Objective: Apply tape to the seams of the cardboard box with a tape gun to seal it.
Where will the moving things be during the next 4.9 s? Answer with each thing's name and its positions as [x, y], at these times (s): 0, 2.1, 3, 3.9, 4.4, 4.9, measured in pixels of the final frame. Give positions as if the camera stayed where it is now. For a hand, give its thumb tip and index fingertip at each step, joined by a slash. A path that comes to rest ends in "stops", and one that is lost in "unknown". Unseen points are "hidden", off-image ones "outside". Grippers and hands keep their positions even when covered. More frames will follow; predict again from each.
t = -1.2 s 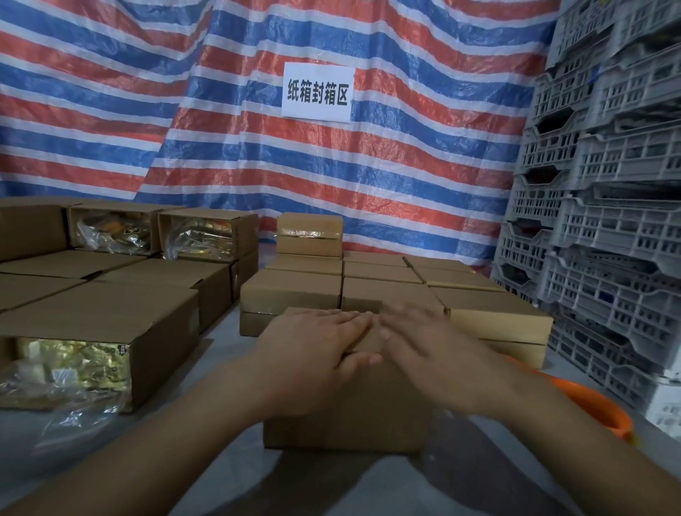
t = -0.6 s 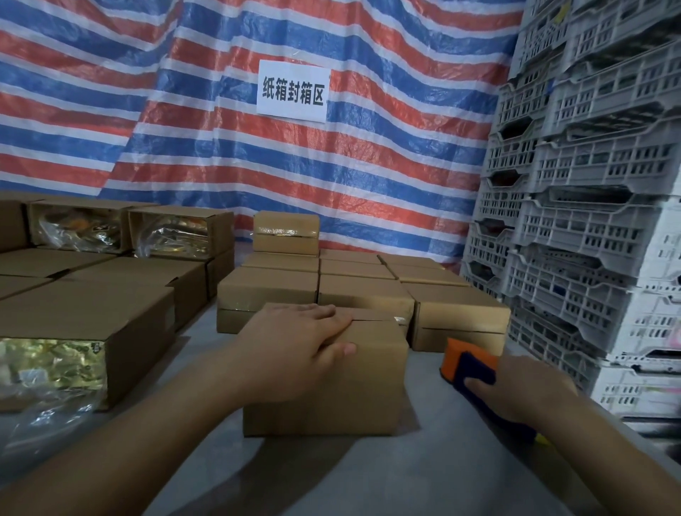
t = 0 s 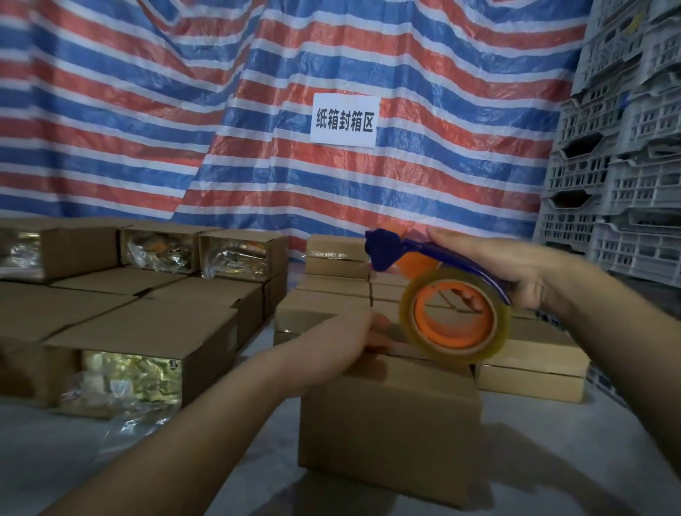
brown cardboard box: [389, 417] [407, 424] [407, 424] [411, 423] [413, 421] [403, 415]
orange and blue tape gun: [445, 296] [440, 329] [447, 328] [549, 364] [607, 392] [669, 403]
left hand: [388, 322]/[397, 340] [325, 360]/[318, 370] [350, 332]/[346, 348] [439, 402]/[425, 335] [482, 412]/[450, 318] [506, 425]/[505, 354]
right hand: [424, 239]/[419, 267] [380, 297]/[400, 311] [383, 295]/[409, 313] [490, 331]/[508, 361] [551, 340]/[534, 342] [577, 362]/[620, 391]

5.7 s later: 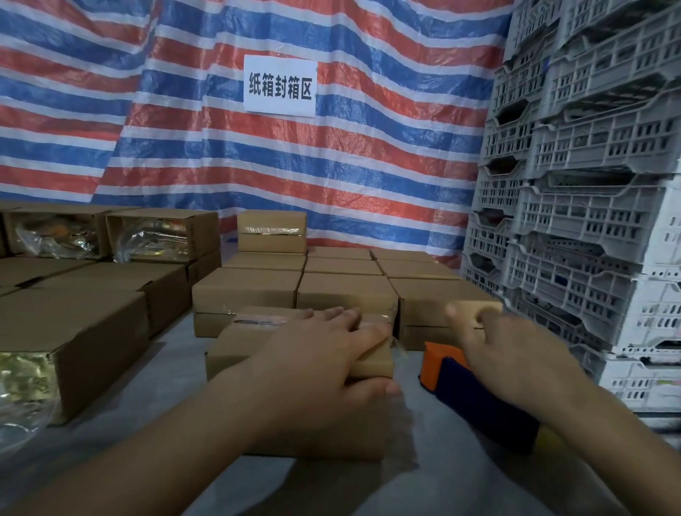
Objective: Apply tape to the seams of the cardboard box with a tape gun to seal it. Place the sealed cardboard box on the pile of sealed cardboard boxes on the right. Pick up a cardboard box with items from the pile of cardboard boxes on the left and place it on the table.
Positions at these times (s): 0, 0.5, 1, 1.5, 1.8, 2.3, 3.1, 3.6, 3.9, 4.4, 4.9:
brown cardboard box: [301, 383] [303, 384] [298, 383] [289, 370] [292, 380] [336, 198] [338, 234] stops
left hand: [395, 380]/[397, 314] [393, 378]/[377, 302] [216, 302]/[222, 284] [233, 298]/[233, 320] [207, 321]/[220, 350] [295, 152]/[286, 165] [324, 216]/[308, 217] [304, 194]/[294, 191] [288, 224]/[287, 241] [149, 256]/[151, 280] [136, 223]/[139, 192]
right hand: [448, 304]/[465, 343] [383, 298]/[363, 314] [348, 350]/[382, 306] [332, 303]/[351, 335] [359, 324]/[357, 360] [379, 171]/[373, 187] [360, 213]/[361, 223] [370, 198]/[368, 211] [318, 210]/[313, 232] [218, 267]/[214, 280] [175, 231]/[187, 203]

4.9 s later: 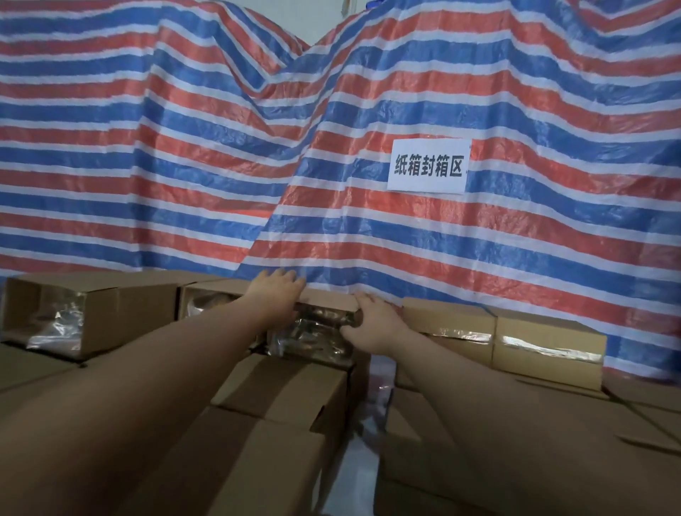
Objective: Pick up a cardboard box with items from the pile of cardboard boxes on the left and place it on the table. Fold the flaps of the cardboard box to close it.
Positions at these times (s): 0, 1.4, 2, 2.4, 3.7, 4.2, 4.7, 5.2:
brown cardboard box with bagged items: [314, 328] outside outside outside outside outside outside outside
left hand: [300, 310]/[306, 274] outside unknown
right hand: [342, 326]/[355, 291] outside outside unknown

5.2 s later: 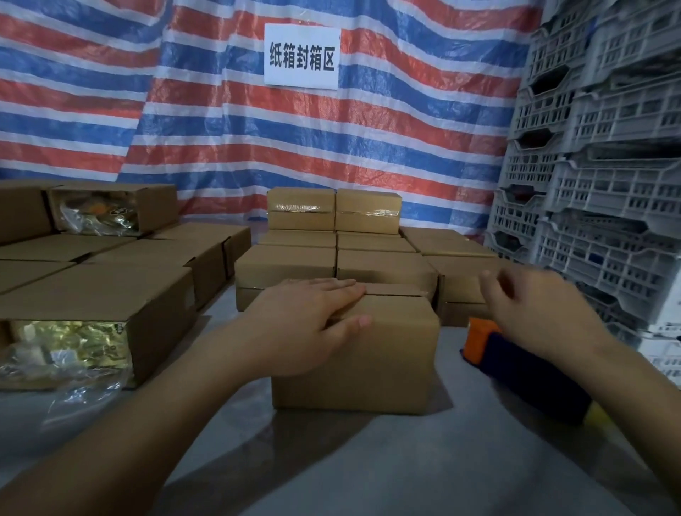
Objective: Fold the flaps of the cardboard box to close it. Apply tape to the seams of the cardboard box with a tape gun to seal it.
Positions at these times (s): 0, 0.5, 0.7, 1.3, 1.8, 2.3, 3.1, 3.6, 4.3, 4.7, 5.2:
orange and blue tape gun: [534, 375] [514, 361] [509, 294] [371, 235] [372, 240] [392, 242] [365, 252] [365, 253] [365, 253] [431, 263] [442, 263]
left hand: [368, 318]/[372, 278] [367, 320]/[369, 279] [370, 320]/[370, 279] [276, 206]/[321, 246] [313, 218]/[316, 241] [294, 250]/[297, 252] [263, 297]/[264, 305] [246, 268]/[253, 282] [292, 275]/[288, 294] [297, 273]/[288, 296] [368, 309]/[359, 268]
right hand: [480, 269]/[497, 303] [483, 350]/[526, 361] [484, 270]/[516, 300] [365, 192]/[363, 223] [359, 195]/[357, 221] [366, 210]/[375, 231] [331, 234]/[356, 258] [327, 240]/[352, 258] [328, 238]/[356, 259] [384, 249]/[411, 269] [386, 246]/[402, 263]

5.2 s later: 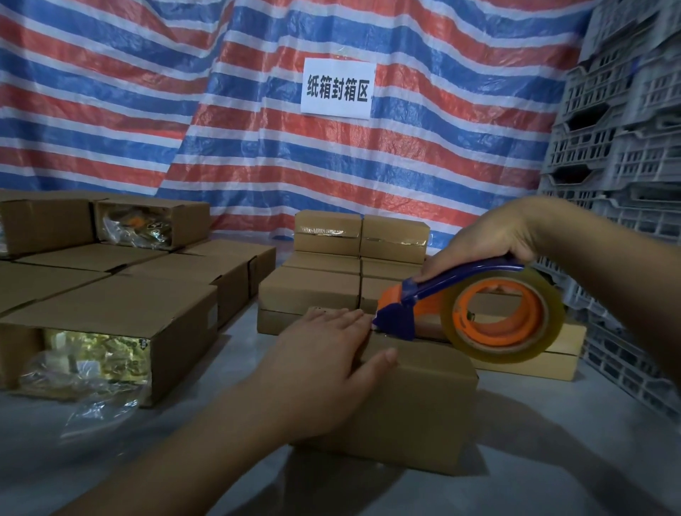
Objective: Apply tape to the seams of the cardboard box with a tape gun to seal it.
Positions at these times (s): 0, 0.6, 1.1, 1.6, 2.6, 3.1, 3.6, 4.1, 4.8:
orange and blue tape gun: [481, 309] [531, 326] [553, 322] [611, 337] [589, 384] [529, 399] [563, 408] stops
left hand: [397, 349]/[387, 302] [413, 354]/[389, 288] [459, 379]/[430, 306] [460, 384]/[444, 316] [458, 381]/[441, 324] [460, 381]/[440, 323] [457, 382]/[442, 323] [455, 382]/[439, 323] [458, 381]/[438, 315]
right hand: [417, 282]/[432, 300] [465, 300]/[481, 319] [491, 292]/[506, 320] [547, 302]/[564, 334] [520, 371]/[549, 357] [488, 388]/[532, 403] [514, 279]/[498, 321] [462, 337]/[455, 331] [488, 296]/[475, 280]

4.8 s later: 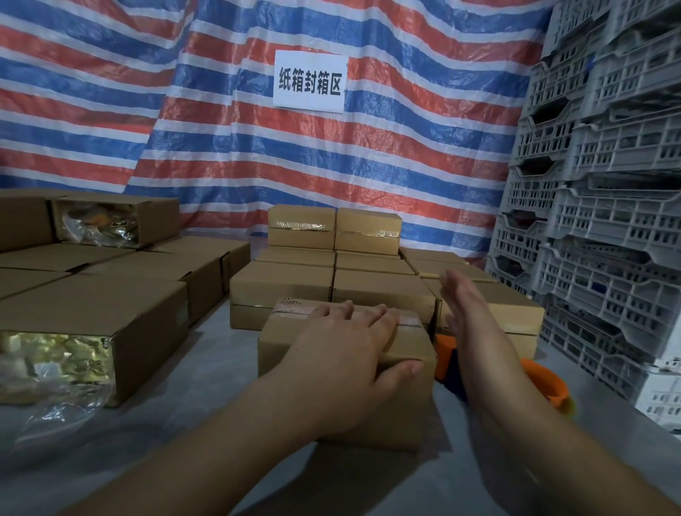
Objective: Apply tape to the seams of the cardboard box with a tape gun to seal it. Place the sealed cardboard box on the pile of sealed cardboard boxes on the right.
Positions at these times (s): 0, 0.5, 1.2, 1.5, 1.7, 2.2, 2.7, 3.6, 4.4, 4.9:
brown cardboard box with bagged items: [348, 372] [346, 376] [344, 375] [367, 320] [379, 325] [459, 171] [456, 209] [437, 227] [451, 222] [451, 222]
left hand: [418, 361]/[403, 301] [342, 293]/[323, 238] [305, 348]/[291, 307] [286, 258]/[294, 252] [308, 275]/[312, 257] [399, 159]/[392, 168] [449, 220]/[421, 207] [426, 231]/[410, 228] [420, 181]/[407, 190] [365, 195]/[360, 225]
right hand: [449, 281]/[438, 267] [449, 303]/[430, 304] [382, 362]/[397, 315] [407, 318]/[411, 278] [428, 308]/[417, 296] [498, 172]/[482, 180] [486, 197]/[486, 211] [463, 219]/[462, 231] [467, 170]/[460, 181] [404, 194]/[389, 205]

